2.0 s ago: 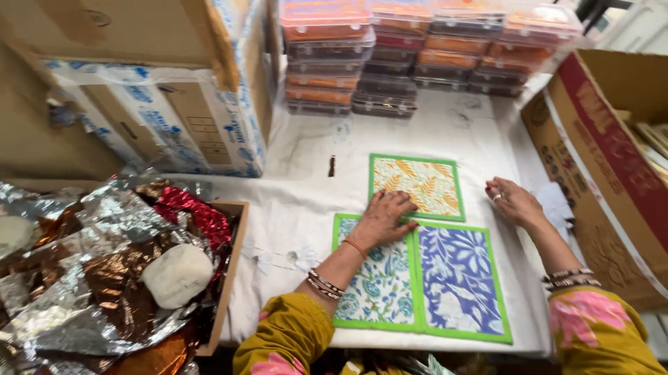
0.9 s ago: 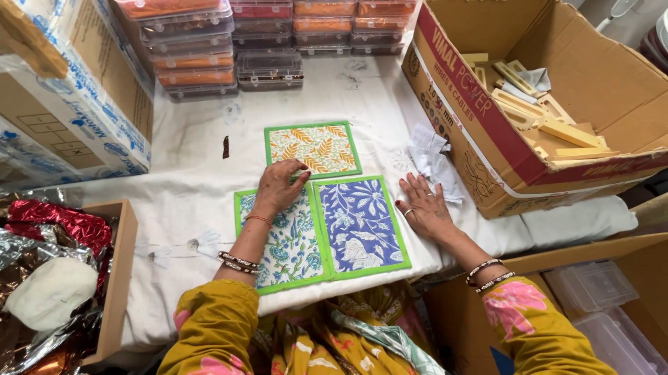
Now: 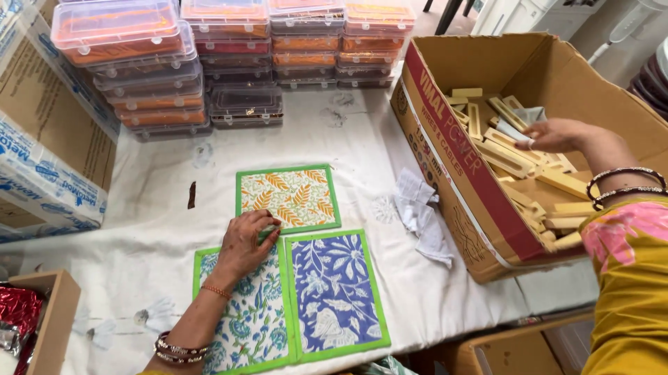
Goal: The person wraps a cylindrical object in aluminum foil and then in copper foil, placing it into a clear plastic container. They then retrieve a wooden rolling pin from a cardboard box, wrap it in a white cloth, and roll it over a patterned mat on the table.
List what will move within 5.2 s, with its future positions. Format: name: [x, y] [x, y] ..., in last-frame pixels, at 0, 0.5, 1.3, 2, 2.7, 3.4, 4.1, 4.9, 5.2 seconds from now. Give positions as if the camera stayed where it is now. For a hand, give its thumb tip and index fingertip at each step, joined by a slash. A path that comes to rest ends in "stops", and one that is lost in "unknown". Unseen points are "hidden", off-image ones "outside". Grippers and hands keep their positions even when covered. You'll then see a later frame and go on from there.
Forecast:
left hand: [277, 232]/[275, 224] [279, 232]/[279, 222] [283, 232]/[283, 220] [285, 233]/[285, 220] stops
right hand: [513, 146]/[522, 133] [473, 169]/[488, 150] [465, 157]/[466, 164] [492, 154]/[482, 137] [500, 138]/[504, 146] [470, 157]/[472, 151] [473, 163]/[479, 155] [471, 157]/[473, 167] [475, 153]/[483, 150]

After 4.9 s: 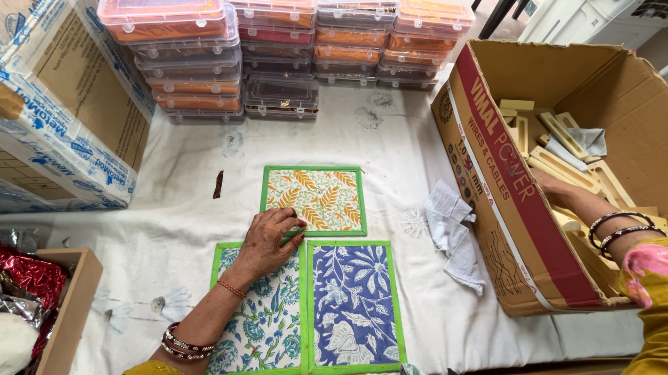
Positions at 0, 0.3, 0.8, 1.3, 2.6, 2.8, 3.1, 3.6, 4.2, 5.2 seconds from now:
bunch of slotted wooden sticks: hidden hidden hidden [562, 197] [335, 252] [340, 253] [323, 225] [326, 227] [329, 228] [318, 233]
single slotted wooden stick: hidden hidden hidden hidden hidden hidden hidden hidden [633, 203] [580, 220]
short slotted wooden stick: hidden hidden hidden hidden [389, 253] [390, 236] [640, 154] hidden hidden hidden
left hand: [301, 240]/[302, 225] [303, 239]/[304, 225] [302, 239]/[303, 225] [300, 240]/[301, 227] [320, 260]/[326, 227] [329, 265]/[340, 253] [315, 240]/[317, 229] [317, 245]/[318, 235] [319, 245]/[321, 235] [306, 224]/[319, 221]
right hand: [508, 176]/[508, 186] [514, 173]/[522, 170] [561, 204]/[565, 201] [569, 210]/[574, 204] [372, 256]/[366, 245] [376, 257]/[371, 241] [635, 171]/[639, 179] [580, 244]/[588, 226] [599, 206]/[618, 201] [566, 208]/[588, 193]

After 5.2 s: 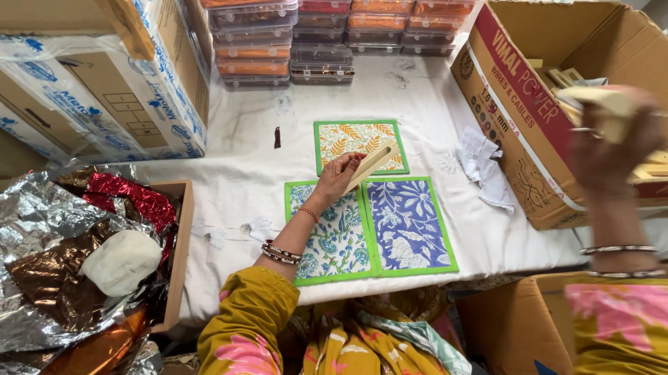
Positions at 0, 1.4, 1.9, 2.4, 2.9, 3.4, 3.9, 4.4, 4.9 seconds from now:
bunch of slotted wooden sticks: [367, 167] [366, 145] [364, 169] [361, 162] [359, 153] [353, 157] [353, 164] stops
single slotted wooden stick: [603, 104] [440, 141] stops
left hand: [359, 156]/[367, 159] [361, 169]/[358, 147] [358, 177]/[367, 154] [356, 170]/[355, 154] [346, 170]/[343, 130] [331, 154]/[336, 132] [341, 148]/[343, 147] [351, 174]/[353, 152] [354, 179]/[348, 154]
right hand: [591, 100]/[607, 89] [458, 135]/[489, 143] [370, 157]/[371, 146] [371, 173]/[369, 153] [378, 157]/[377, 148] [365, 165]/[364, 148] [365, 175]/[363, 153] [361, 175]/[361, 155] [367, 165]/[369, 155]

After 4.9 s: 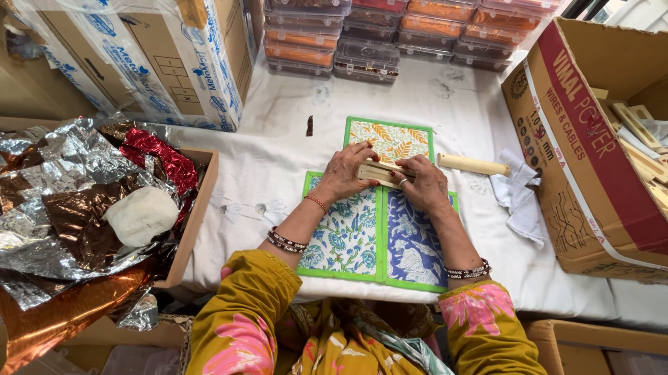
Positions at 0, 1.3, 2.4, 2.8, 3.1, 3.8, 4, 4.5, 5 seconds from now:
white cloth: [518, 197] [518, 197] [518, 197] [518, 197] [518, 197] [518, 160] [500, 131] [444, 137] [394, 170]
bunch of slotted wooden sticks: [382, 172] [388, 161] [384, 166] [379, 168] [387, 166] [393, 170] [396, 170] [395, 170] [373, 170]
single slotted wooden stick: [473, 165] [473, 165] [473, 165] [473, 165] [473, 165] [473, 165] [462, 145] [398, 153] [436, 157]
left hand: [378, 186]/[376, 160] [378, 163]/[380, 147] [374, 172]/[380, 154] [368, 179]/[369, 151] [371, 174]/[368, 155] [374, 178]/[370, 161] stops
right hand: [394, 174]/[398, 164] [395, 174]/[397, 152] [391, 177]/[389, 154] [390, 178]/[388, 157] [407, 162]/[417, 148] [512, 175]/[518, 172] [502, 153]/[503, 151] [456, 145]/[457, 142] [424, 155]/[431, 137]

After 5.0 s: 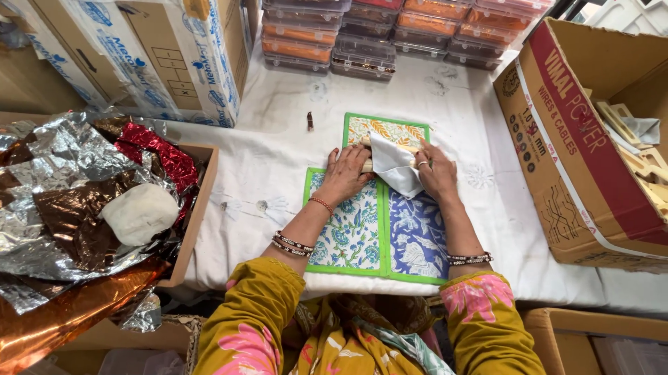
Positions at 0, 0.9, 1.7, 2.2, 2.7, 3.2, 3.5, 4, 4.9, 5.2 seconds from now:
white cloth: [396, 164] [391, 158] [430, 145] [350, 153] [381, 136] [388, 135] [390, 149] [406, 155] [375, 156] [426, 137]
bunch of slotted wooden sticks: [373, 165] [368, 164] [390, 159] [371, 167] [383, 156] [386, 161] [382, 167] [372, 154] [359, 151] [389, 159]
single slotted wooden stick: [436, 151] [512, 159] stops
left hand: [372, 177]/[369, 152] [369, 175]/[367, 151] [372, 169]/[363, 151] [371, 167]/[365, 151] [378, 168]/[349, 128] [394, 190]/[391, 131] [378, 154]/[374, 147] [399, 198]/[395, 161] [370, 153]/[375, 139] [379, 179]/[366, 136]
right hand: [423, 150]/[430, 131] [390, 167]/[402, 140] [450, 144]/[446, 135] [387, 133]/[383, 140] [412, 135]/[414, 135] [402, 141]/[402, 141] [397, 147]/[397, 147] [432, 136]/[420, 134] [374, 154]/[370, 137] [436, 136]/[436, 119]

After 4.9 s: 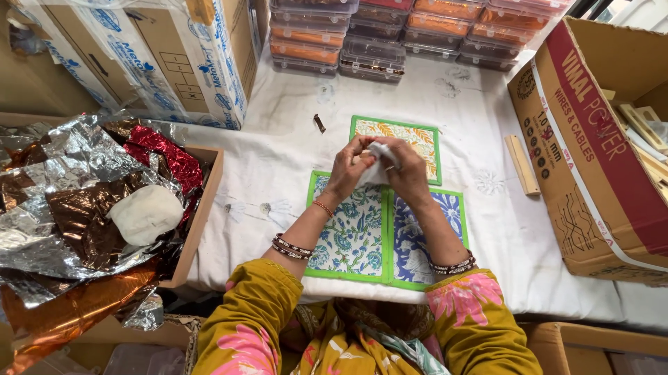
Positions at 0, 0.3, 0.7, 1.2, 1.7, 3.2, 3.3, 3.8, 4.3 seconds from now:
white cloth: [376, 161] [427, 142] [428, 143] [417, 143] [374, 158] [412, 144] [432, 143] [437, 148] [439, 144]
bunch of slotted wooden sticks: [362, 156] [393, 163] [392, 165] [392, 162] [373, 164] [384, 160] [392, 158] [398, 138] [400, 149]
left hand: [373, 158]/[378, 144] [382, 184]/[370, 141] [377, 176]/[378, 149] [374, 163]/[380, 150] [368, 166]/[364, 140] [371, 170]/[361, 153] [371, 170]/[361, 153] [381, 159]/[368, 152] [381, 173]/[374, 152]
right hand: [377, 159]/[372, 141] [441, 141]/[440, 124] [443, 142]/[443, 124] [433, 144]/[428, 125] [379, 163]/[373, 146] [408, 147]/[412, 140] [427, 144]/[433, 140] [448, 133]/[444, 126] [450, 130]/[443, 122]

